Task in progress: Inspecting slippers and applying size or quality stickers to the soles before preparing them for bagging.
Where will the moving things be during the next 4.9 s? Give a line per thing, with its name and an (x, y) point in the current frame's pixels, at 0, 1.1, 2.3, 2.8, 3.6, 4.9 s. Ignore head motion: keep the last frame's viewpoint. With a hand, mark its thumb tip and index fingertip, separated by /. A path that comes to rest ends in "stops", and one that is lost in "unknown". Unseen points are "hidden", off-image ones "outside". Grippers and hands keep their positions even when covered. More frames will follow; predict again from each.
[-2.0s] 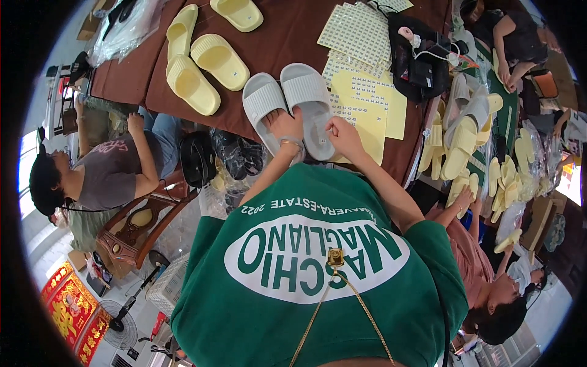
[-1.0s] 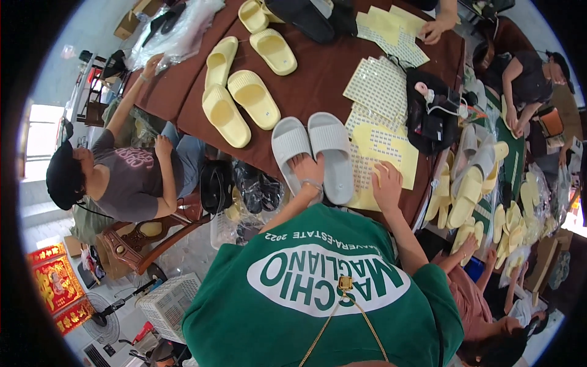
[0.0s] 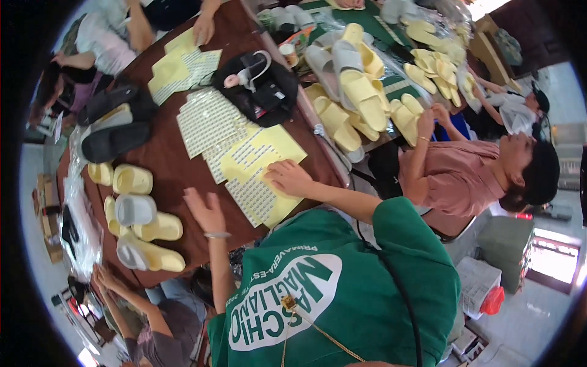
pair of yellow slippers: (352, 107) (343, 107) (302, 120) (203, 212) (216, 219) (199, 250)
left hand: (210, 196)/(191, 189) (270, 202)/(260, 184) (267, 203)/(239, 177) (212, 239)/(203, 230) (237, 227)/(217, 233) (182, 260)/(183, 244)
right hand: (276, 183)/(270, 175) (330, 122)/(347, 121) (334, 130)/(321, 111) (221, 218)/(214, 216) (269, 196)/(264, 186) (282, 203)/(270, 195)

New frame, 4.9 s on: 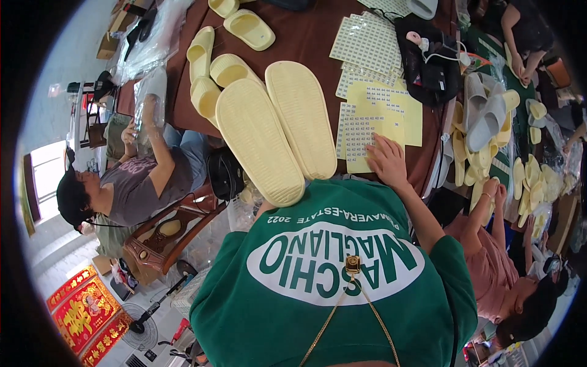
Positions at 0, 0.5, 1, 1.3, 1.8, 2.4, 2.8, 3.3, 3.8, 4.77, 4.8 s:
pair of yellow slippers: (277, 130) (275, 130) (262, 121) (296, 117) (312, 122) (311, 126) stops
left hand: (246, 125)/(260, 113) (250, 125)/(264, 114) (256, 123)/(270, 114) (279, 115)/(286, 108) (318, 120)/(297, 122) (317, 118)/(305, 131) stops
right hand: (372, 162)/(371, 147) (372, 162)/(370, 147) (372, 161)/(370, 147) (372, 161)/(370, 147) (371, 162)/(370, 147) (381, 140)/(379, 133) (379, 126)/(380, 122) (374, 130)/(376, 128) (375, 129)/(378, 127) (345, 150)/(344, 147) (346, 149)/(345, 145)

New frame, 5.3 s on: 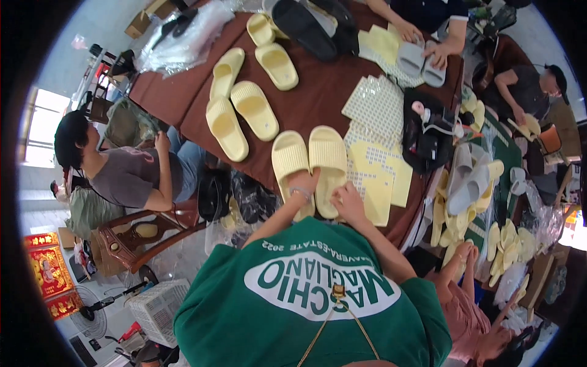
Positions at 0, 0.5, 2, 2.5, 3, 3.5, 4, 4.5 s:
pair of yellow slippers: (311, 170) (312, 170) (251, 87) stops
left hand: (321, 167)/(308, 178) (318, 168)/(307, 176) (345, 196)/(349, 175) stops
right hand: (334, 200)/(337, 195) (345, 197)/(344, 193) (354, 200)/(356, 197) (354, 200)/(356, 197) (355, 200)/(357, 197) (355, 199)/(356, 196) (354, 202)/(357, 199) (394, 195)/(394, 191)

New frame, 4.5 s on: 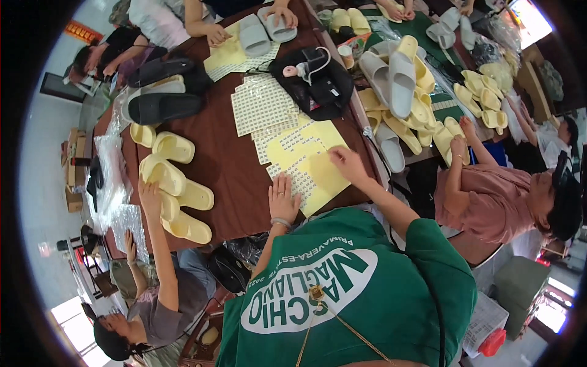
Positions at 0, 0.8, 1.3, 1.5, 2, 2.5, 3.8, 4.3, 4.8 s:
pair of gray slippers: (390, 78) (391, 78) (406, 73) (410, 85) (257, 174) (247, 197) (258, 195) stops
left hand: (299, 195)/(288, 176) (299, 196)/(289, 179) (300, 196)/(289, 178) (300, 198)/(285, 179) (284, 212)/(283, 200) (220, 224)/(228, 207) (245, 183)/(226, 176) (253, 180)/(239, 175) (253, 179)/(240, 174)
right hand: (333, 155)/(332, 152) (404, 106)/(399, 110) (399, 126)/(398, 118) (395, 140)/(393, 128) (321, 206)/(305, 195) (302, 206)/(299, 199) (315, 137)/(318, 134) stops

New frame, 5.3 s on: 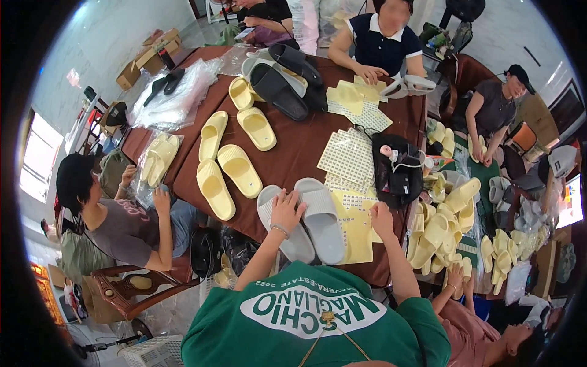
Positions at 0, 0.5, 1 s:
right hand: (371, 211)/(374, 209) (344, 237)/(346, 234) (336, 247)/(337, 244)

